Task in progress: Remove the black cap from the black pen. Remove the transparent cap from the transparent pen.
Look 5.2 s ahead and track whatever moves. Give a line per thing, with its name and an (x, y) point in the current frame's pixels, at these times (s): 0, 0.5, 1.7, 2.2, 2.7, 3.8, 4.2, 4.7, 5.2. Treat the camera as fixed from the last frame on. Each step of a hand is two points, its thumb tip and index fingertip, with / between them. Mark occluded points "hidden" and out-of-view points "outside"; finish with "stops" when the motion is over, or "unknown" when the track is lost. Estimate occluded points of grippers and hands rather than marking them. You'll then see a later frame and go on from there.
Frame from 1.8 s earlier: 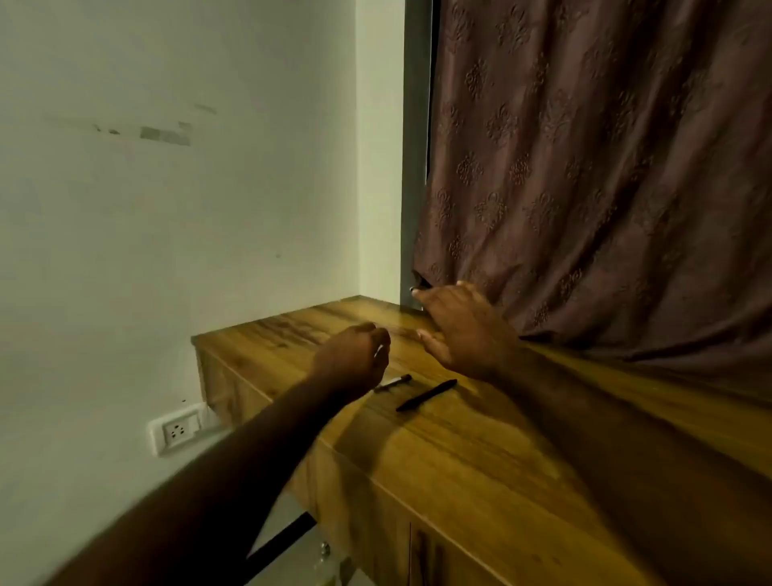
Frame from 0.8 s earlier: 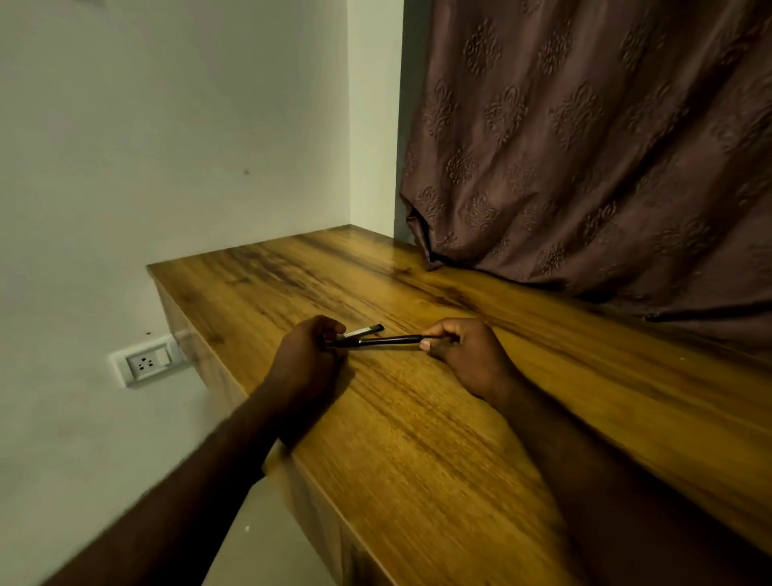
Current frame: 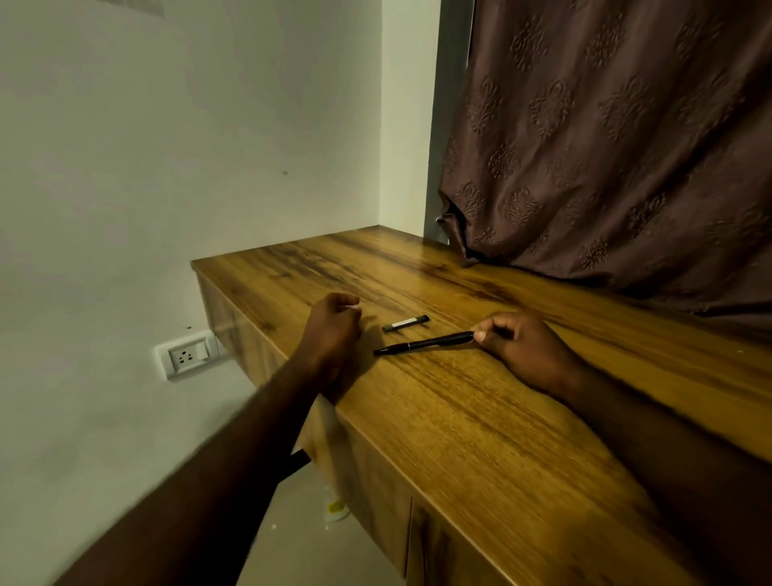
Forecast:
black mechanical pencil: (426, 343) (419, 350) (443, 339) (440, 332) (436, 334) (446, 334) (452, 335) (454, 335) (446, 337)
small black pencil cap: hidden (467, 343) hidden (488, 333) (497, 350) (507, 353) stops
tiny white pencil eraser: hidden hidden hidden (479, 331) (475, 336) (482, 334) (487, 336) (503, 337) (518, 338)
left hand: (355, 306)/(360, 302) (400, 329)/(396, 329) (453, 343)/(450, 341) (448, 340)/(442, 334) (439, 342)/(439, 334) (452, 341)/(451, 332) (450, 344)/(454, 335) (460, 344)/(456, 336) (444, 342)/(445, 333)
right hand: (474, 333)/(469, 339) (472, 342)/(458, 315) (481, 344)/(482, 343) (491, 335)/(489, 335) (500, 351)/(495, 346) (502, 335)/(502, 330) (490, 343)/(487, 328) (494, 334)/(490, 333) (522, 337)/(519, 341)

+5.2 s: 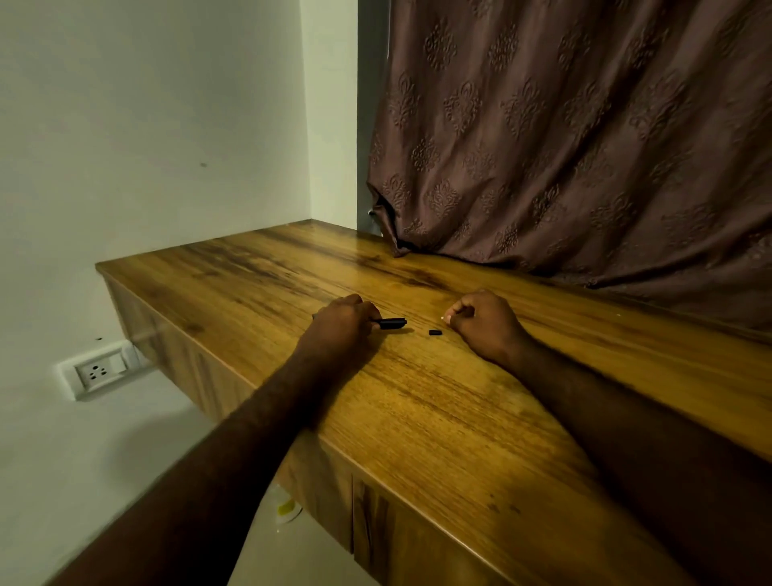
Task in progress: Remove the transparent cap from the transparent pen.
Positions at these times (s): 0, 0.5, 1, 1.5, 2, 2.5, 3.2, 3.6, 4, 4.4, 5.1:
black mechanical pencil: (380, 323) (381, 323) (384, 318) (374, 333) (374, 341) (389, 344) (399, 346) stops
transparent lead case with white label: hidden hidden hidden hidden (335, 314) (338, 312) (335, 306) (357, 305) (392, 312) (390, 307) (385, 305)
dark lead case cap: hidden hidden hidden hidden (357, 310) (359, 310) (352, 303) (375, 302) (408, 307) (424, 288) hidden
left hand: (378, 327)/(379, 319) (381, 327)/(379, 323) (383, 327)/(384, 314) (379, 342)/(375, 341) (286, 298)/(297, 305) (339, 314)/(328, 300) (333, 319)/(322, 301) (361, 318)/(358, 310) (387, 317)/(392, 314) (384, 308)/(388, 310) (378, 305)/(381, 301)
right hand: (448, 317)/(446, 320) (446, 323)/(448, 326) (417, 309)/(418, 303) (393, 331)/(381, 320) (406, 341)/(398, 332) (447, 299)/(427, 289) (413, 349)/(421, 344) (442, 283)/(446, 305) (409, 303)/(402, 303) (430, 285)/(421, 287) (452, 327)/(447, 328)

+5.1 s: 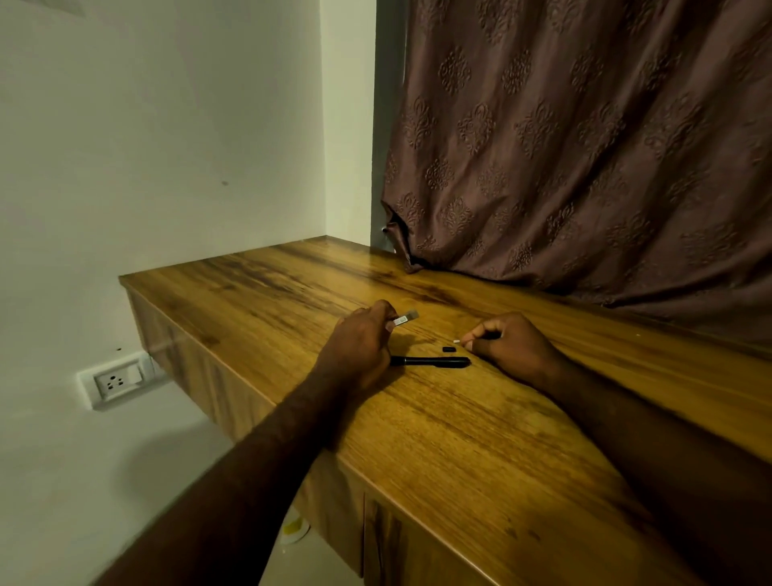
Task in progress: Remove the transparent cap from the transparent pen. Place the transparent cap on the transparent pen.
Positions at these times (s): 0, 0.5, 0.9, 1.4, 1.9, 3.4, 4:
left hand: (392, 320)/(395, 316) (401, 328)/(401, 316) (407, 348)/(407, 314) (397, 323)/(400, 315) (399, 318)/(399, 316) (391, 312)/(395, 315) (387, 308)/(389, 313)
right hand: (466, 345)/(461, 346) (433, 321)/(426, 327) (433, 329)/(425, 336) (424, 337)/(412, 339) (428, 335)/(412, 345) (431, 314)/(430, 325) (470, 292)/(463, 295)

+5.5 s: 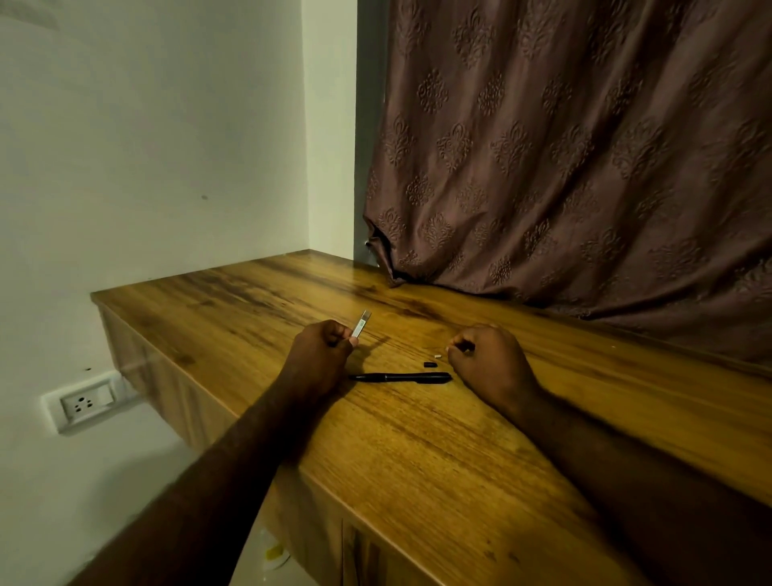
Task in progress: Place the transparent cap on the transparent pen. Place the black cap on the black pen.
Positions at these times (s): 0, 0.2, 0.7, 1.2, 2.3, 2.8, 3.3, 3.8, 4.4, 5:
transparent lead case with white label: (358, 327) (360, 330) (361, 330) (361, 330) (384, 345) (386, 348) (389, 345) (366, 335) stops
dark lead case cap: hidden hidden hidden hidden (406, 335) (406, 341) (408, 338) (379, 324) stops
left hand: (354, 337)/(356, 341) (356, 338)/(357, 342) (356, 339)/(356, 342) (356, 340)/(355, 345) (373, 348)/(380, 347) (373, 349)/(383, 348) (376, 349)/(384, 347) (356, 338)/(360, 341) stops
right hand: (447, 347)/(447, 352) (447, 352)/(452, 356) (446, 357)/(451, 359) (456, 356)/(455, 361) (411, 339)/(403, 328) (416, 339)/(401, 331) (412, 333)/(417, 324) (453, 359)/(467, 358) (451, 356)/(458, 356) (452, 366)/(462, 359)

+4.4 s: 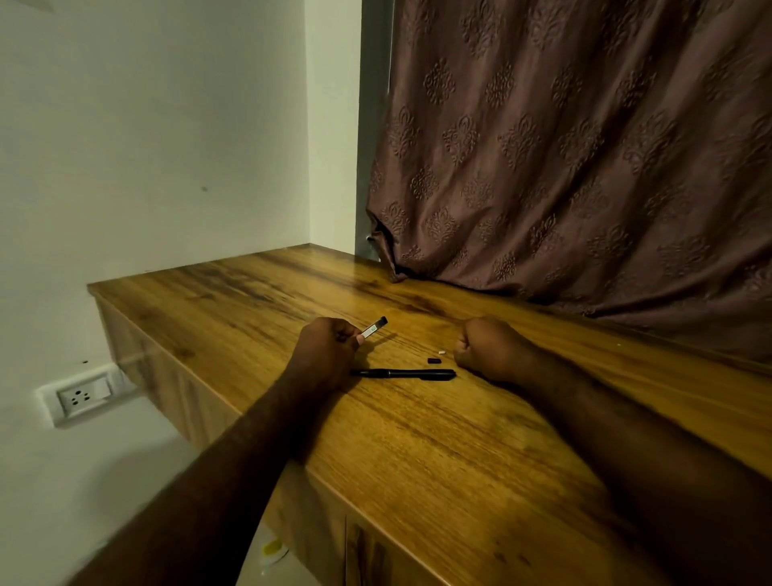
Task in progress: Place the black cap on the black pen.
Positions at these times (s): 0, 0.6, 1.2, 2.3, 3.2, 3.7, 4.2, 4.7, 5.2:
dark lead case cap: (382, 321) (384, 324) (384, 321) (384, 322) (382, 325) (376, 324) (380, 339) stops
left hand: (359, 333)/(364, 340) (363, 336)/(365, 342) (361, 334)/(368, 342) (364, 335)/(367, 344) (360, 336)/(362, 342) (359, 338)/(361, 340) (348, 343)/(349, 342) (393, 371)/(388, 367) (387, 366)/(381, 366)
right hand: (456, 353)/(462, 353) (456, 362)/(467, 356) (469, 349)/(471, 353) (458, 357)/(463, 352) (452, 360)/(457, 351) (474, 357)/(475, 356) (471, 363)/(471, 368) (465, 379)/(470, 378) (456, 387)/(465, 370)

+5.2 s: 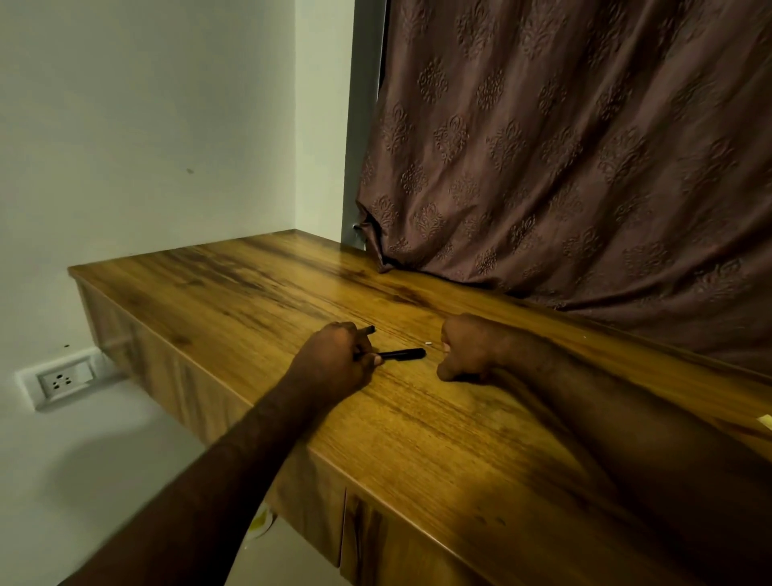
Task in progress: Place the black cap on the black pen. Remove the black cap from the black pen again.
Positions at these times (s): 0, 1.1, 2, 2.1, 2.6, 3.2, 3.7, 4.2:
black mechanical pencil: (386, 355) (374, 337) (371, 351) stops
thin pencil lead: hidden hidden hidden hidden (356, 467) (326, 450) (396, 410) (435, 362)
left hand: (379, 355)/(373, 355) (365, 340)/(359, 348) (276, 457)/(299, 478) (313, 470)/(331, 493) (338, 456)/(357, 497) (320, 440)/(336, 462) (378, 400)/(382, 406) (369, 369)/(370, 380)
right hand: (441, 375)/(450, 359) (444, 375)/(448, 362) (419, 421)/(415, 415) (409, 432)/(407, 421) (381, 500)/(361, 448) (388, 452)/(386, 392) (418, 419)/(412, 419) (451, 364)/(446, 370)

